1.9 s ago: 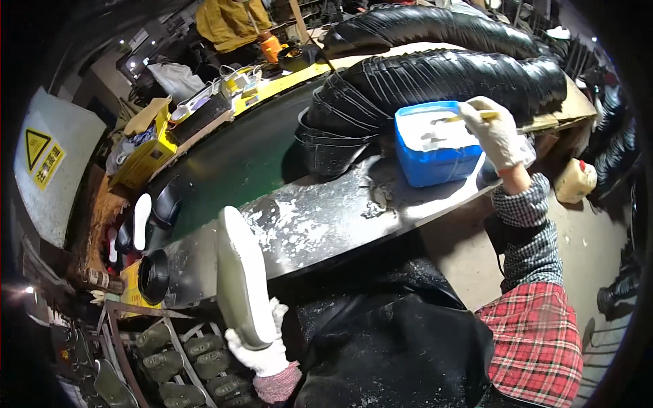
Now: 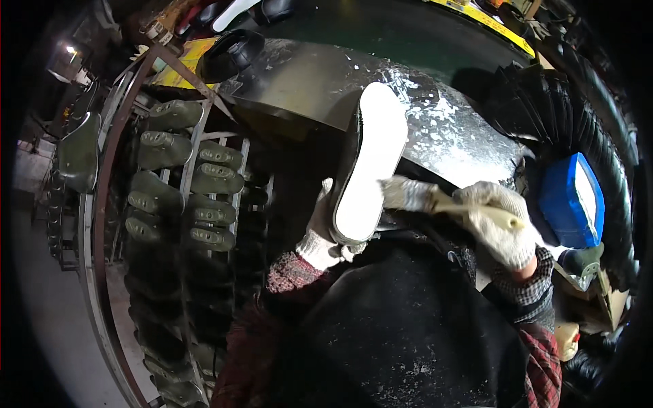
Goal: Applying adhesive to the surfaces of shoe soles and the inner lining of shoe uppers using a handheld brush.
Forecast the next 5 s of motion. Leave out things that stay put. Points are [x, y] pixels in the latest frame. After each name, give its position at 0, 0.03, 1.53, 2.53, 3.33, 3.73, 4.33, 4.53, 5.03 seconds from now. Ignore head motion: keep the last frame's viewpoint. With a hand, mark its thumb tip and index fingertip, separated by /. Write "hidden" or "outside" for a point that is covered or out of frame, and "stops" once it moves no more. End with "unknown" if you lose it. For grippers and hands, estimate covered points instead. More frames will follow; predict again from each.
wooden-handled glue brush: [441, 202] [429, 212] hidden hidden [613, 212] [598, 242] [475, 169] [474, 86] [520, 182]
green shoe last with white sole: [369, 163] [371, 163] outside stops
black shoe upper: [231, 53] [231, 53] [235, 53] [328, 81] [309, 71] [374, 141] [357, 140] [389, 143] [393, 113]
left hand: [322, 176]/[374, 185] [321, 177]/[372, 186] [281, 45]/[255, 31] [368, 107]/[358, 91] [322, 91]/[332, 83] [389, 170]/[385, 152] [363, 157]/[360, 142] [364, 155]/[364, 141] [373, 136]/[381, 125]
right hand: [462, 228]/[451, 212] [463, 228]/[451, 211] [512, 185]/[510, 154] [451, 213]/[447, 191] [618, 239]/[617, 228] [600, 244]/[601, 241] [496, 173]/[489, 166] [484, 107]/[476, 89] [523, 209]/[522, 191]

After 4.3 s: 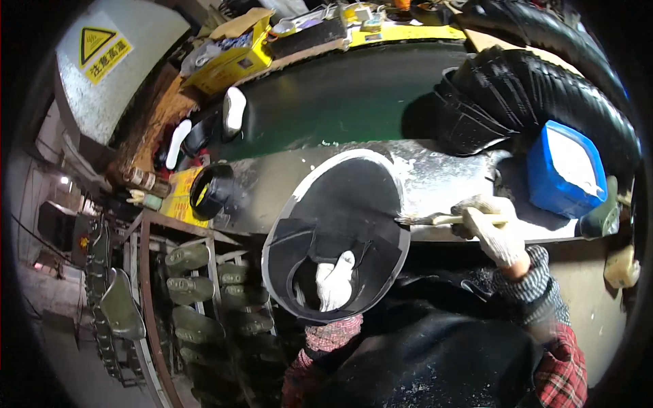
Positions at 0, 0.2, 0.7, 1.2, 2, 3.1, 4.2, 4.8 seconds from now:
wooden-handled glue brush: [444, 219] [392, 167] [484, 220] [462, 223] [426, 245] [593, 164] [365, 259] [388, 315]
green shoe last with white sole: [122, 304] [122, 304] [122, 304] [122, 304] [122, 304] [356, 242] [364, 248] [360, 246]
black shoe upper: [336, 237] [363, 227] [353, 200] [330, 226] [224, 123] stops
left hand: [343, 255]/[338, 239] [343, 253]/[341, 237] [341, 238]/[346, 221] [347, 247]/[349, 228] [121, 342]/[112, 341] [325, 281]/[364, 269] [329, 283]/[371, 271] [322, 276]/[359, 256]
right hand: [465, 212]/[457, 207] [408, 185]/[396, 165] [494, 246]/[490, 225] [485, 248]/[480, 221] [452, 253]/[448, 239] [605, 160]/[601, 162] [374, 266]/[378, 248] [422, 323]/[410, 305]

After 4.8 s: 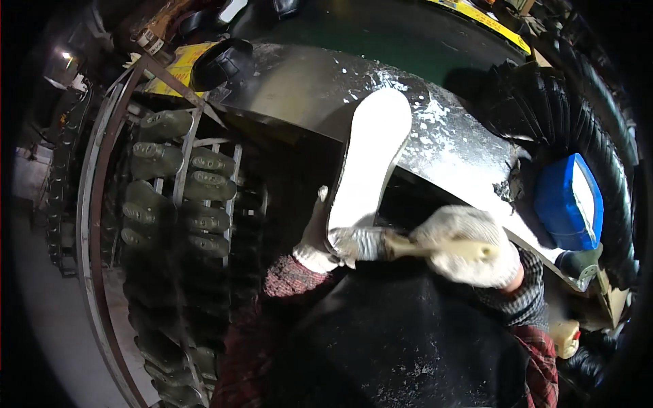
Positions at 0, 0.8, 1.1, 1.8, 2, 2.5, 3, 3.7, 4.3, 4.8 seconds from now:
wooden-handled glue brush: [398, 246] [430, 160] [428, 117] [446, 179] [464, 166] [623, 241] [597, 251] [514, 130] [508, 175] [506, 197]
green shoe last with white sole: [367, 168] [362, 171] [355, 155] outside stops
black shoe upper: [221, 64] [221, 64] [221, 64] [230, 49] [255, 46] [433, 122] [350, 116] [377, 138] [387, 94] [405, 129]
left hand: [313, 183]/[362, 178] [308, 190]/[357, 189] [306, 171]/[356, 175] [249, 55]/[230, 44] [247, 57]/[242, 55] [386, 132]/[402, 84] [338, 133]/[339, 131] [335, 186]/[341, 182] [339, 149]/[342, 141] [367, 162]/[377, 151]
right hand: [435, 268]/[424, 243] [441, 196]/[437, 170] [439, 152]/[431, 127] [459, 206]/[461, 186] [477, 193]/[478, 176] [618, 264]/[620, 253] [600, 256]/[601, 253] [531, 141]/[521, 130] [507, 203]/[499, 191] [518, 233]/[515, 209]

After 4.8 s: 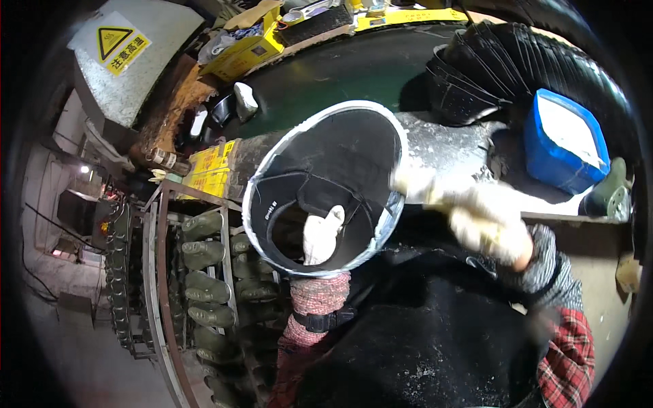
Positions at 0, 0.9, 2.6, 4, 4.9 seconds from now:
wooden-handled glue brush: [439, 192] [453, 170] [597, 155] [385, 271] [368, 206]
green shoe last with white sole: [202, 254] [202, 254] [353, 213] [374, 204] [319, 188]
black shoe upper: [325, 189] [234, 103] stops
left hand: [341, 212]/[348, 200] [291, 122]/[295, 116] [325, 250]/[366, 247] [329, 237]/[362, 228] [280, 212]/[322, 214]
right hand: [465, 216]/[457, 196] [467, 178]/[467, 166] [607, 150]/[602, 152] [405, 282]/[401, 267] [388, 234]/[372, 224]

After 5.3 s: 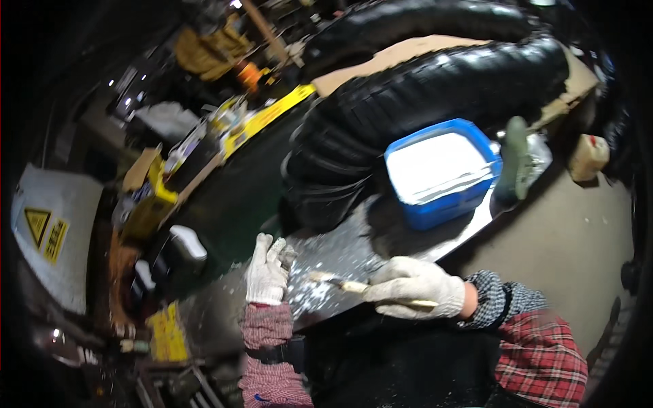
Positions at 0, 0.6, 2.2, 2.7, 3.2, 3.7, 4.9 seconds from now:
wooden-handled glue brush: [355, 288] [451, 213] [234, 389] [338, 344] [341, 350] [352, 277] [330, 320]
black shoe upper: [318, 207] [297, 241] [245, 320] [251, 336] [238, 370] [217, 276] [171, 263]
left hand: [259, 239]/[269, 236] [247, 235]/[246, 230] [272, 346]/[264, 333] [261, 339]/[261, 329] [246, 359]/[254, 355] [215, 294]/[221, 288] [186, 395]/[185, 402]
right hand: [381, 311]/[367, 297] [469, 244]/[469, 224] [249, 401]/[231, 382] [343, 343]/[347, 331] [365, 352]/[344, 348] [369, 282]/[358, 269] [341, 324]/[340, 312]

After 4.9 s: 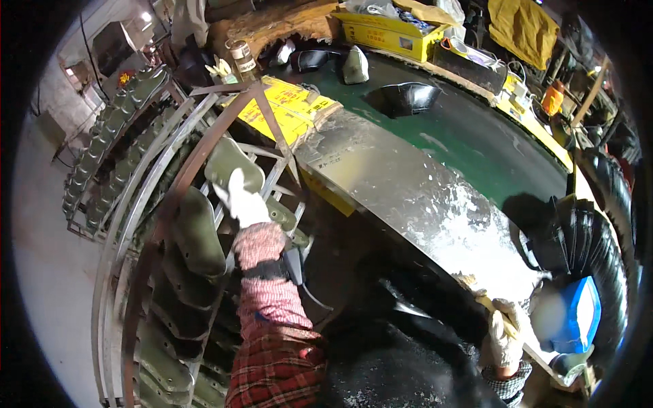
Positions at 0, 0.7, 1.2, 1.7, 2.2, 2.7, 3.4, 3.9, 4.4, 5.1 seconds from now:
wooden-handled glue brush: [486, 302] [599, 324] [586, 338] [496, 289] [490, 315] [473, 342] [490, 267] [563, 323] [601, 341] [580, 344]
green shoe last with white sole: [234, 168] [430, 257] [442, 282] [429, 279] [448, 280] [451, 283] [439, 260] [476, 125] stops
black shoe upper: hidden hidden hidden hidden hidden hidden hidden [562, 262] [563, 265] [387, 258]
left hand: [237, 171]/[217, 172] [347, 284]/[394, 262] [396, 286]/[425, 319] [382, 279]/[417, 315] [393, 276]/[431, 292] [408, 287]/[433, 290] [380, 260]/[418, 284] [466, 168]/[468, 186] [548, 224]/[535, 233] [370, 273]/[372, 245]
right hand: [493, 315]/[498, 307] [606, 339]/[604, 333] [595, 343]/[593, 339] [504, 294]/[500, 288] [498, 305]/[493, 298] [492, 361]/[489, 343] [484, 296]/[489, 281] [560, 344]/[565, 334] [596, 360]/[601, 349] [587, 347]/[587, 343]

